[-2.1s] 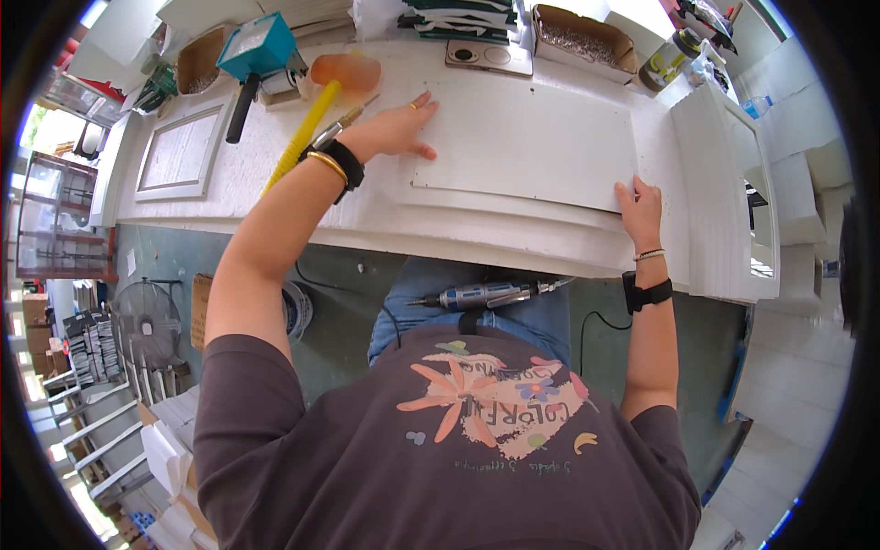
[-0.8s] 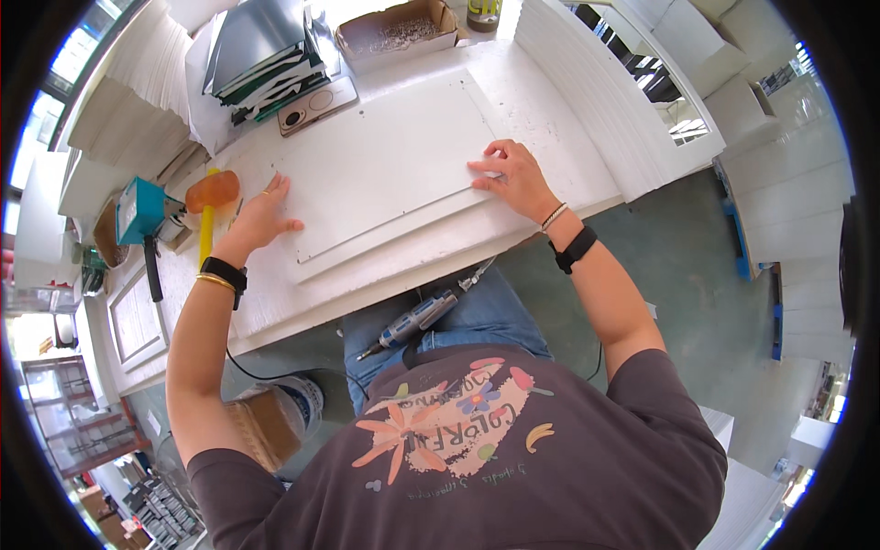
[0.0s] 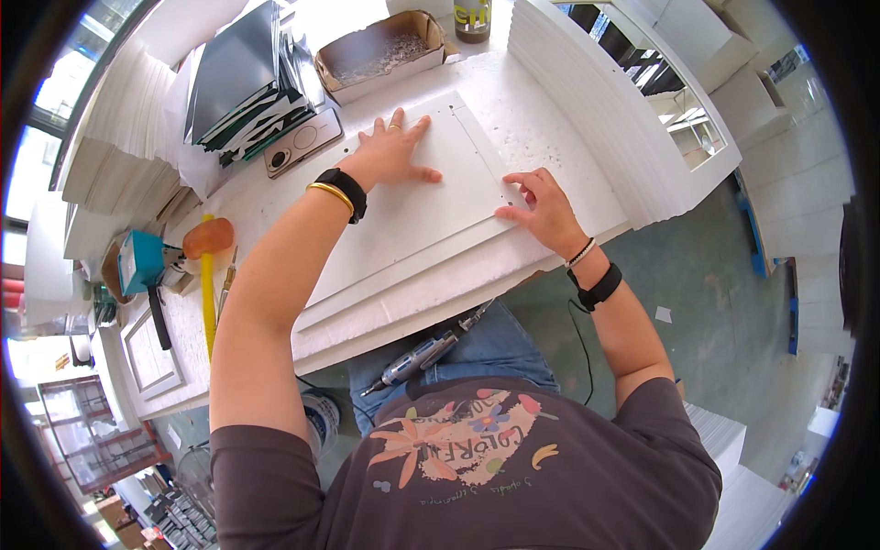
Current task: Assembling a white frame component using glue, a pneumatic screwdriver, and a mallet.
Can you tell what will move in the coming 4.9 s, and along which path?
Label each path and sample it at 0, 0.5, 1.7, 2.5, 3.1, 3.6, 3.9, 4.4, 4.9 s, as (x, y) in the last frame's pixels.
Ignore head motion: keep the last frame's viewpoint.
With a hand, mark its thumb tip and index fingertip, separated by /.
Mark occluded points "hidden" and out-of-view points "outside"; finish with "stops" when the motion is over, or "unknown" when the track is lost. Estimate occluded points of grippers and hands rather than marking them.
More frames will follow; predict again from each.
orange mallet with yellow handle: (208, 271) (208, 271) (208, 276) (333, 197) (579, 161) (577, 170) (562, 175) (557, 183) (556, 185)
left hand: (435, 181)/(421, 117) (432, 177)/(431, 120) (226, 263)/(216, 265) (358, 200)/(342, 202) (433, 174)/(415, 146) unknown
right hand: (503, 213)/(510, 182) (503, 209)/(512, 191) (509, 183)/(520, 177) (357, 280)/(352, 231) (548, 208)/(544, 190) (549, 213)/(544, 198) (538, 218)/(533, 207) (536, 221)/(531, 215) (534, 226)/(531, 222)

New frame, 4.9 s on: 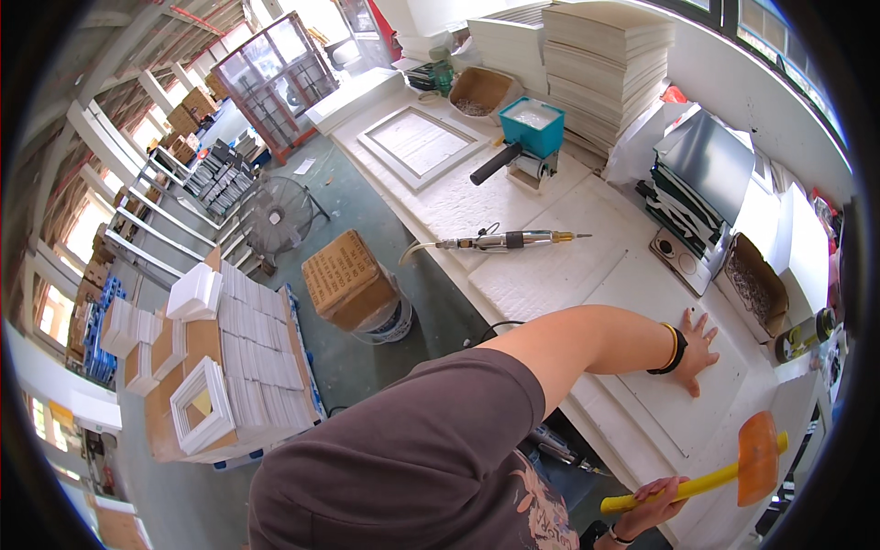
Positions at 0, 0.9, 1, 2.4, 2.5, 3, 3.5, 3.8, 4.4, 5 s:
orange mallet with yellow handle: (715, 478) (712, 466) (709, 474) (672, 487) (674, 477) (648, 448) (624, 405) (596, 372) (664, 347) (715, 359)
right hand: (680, 479)/(680, 475) (671, 480)/(680, 475) (672, 479)/(679, 475) (657, 501)/(634, 508) (656, 495)/(633, 503) (629, 471)/(614, 487) (613, 430)/(601, 454) (587, 402)/(582, 427) (655, 366)/(636, 382) (706, 362)/(700, 378)

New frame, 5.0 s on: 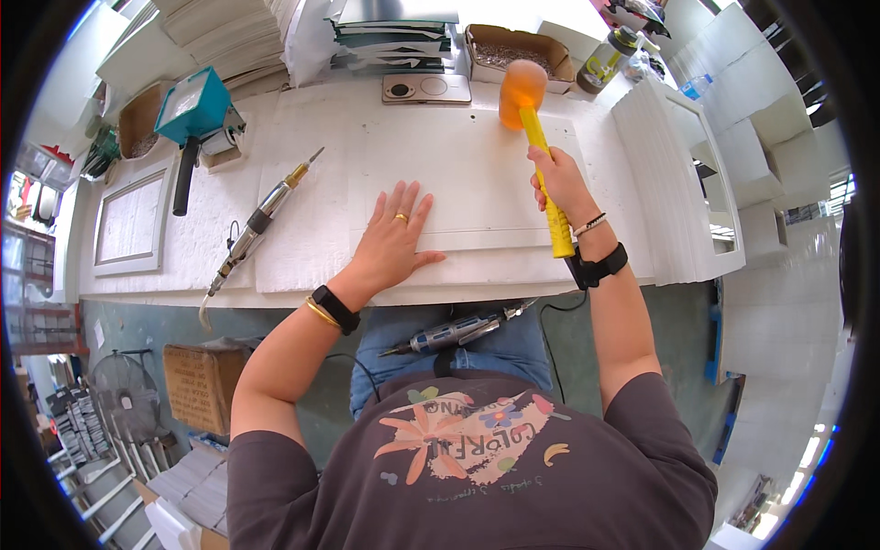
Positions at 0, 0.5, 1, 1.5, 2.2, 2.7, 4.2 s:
orange mallet with yellow handle: (536, 140) (430, 137) (401, 125) (411, 144) (389, 170) (306, 255) (267, 189)
right hand: (531, 149)/(536, 165) (430, 146)/(442, 159) (398, 139)/(411, 149) (414, 163)/(412, 175) (375, 213)/(375, 209) (320, 293)/(322, 283) (471, 330)/(466, 328)

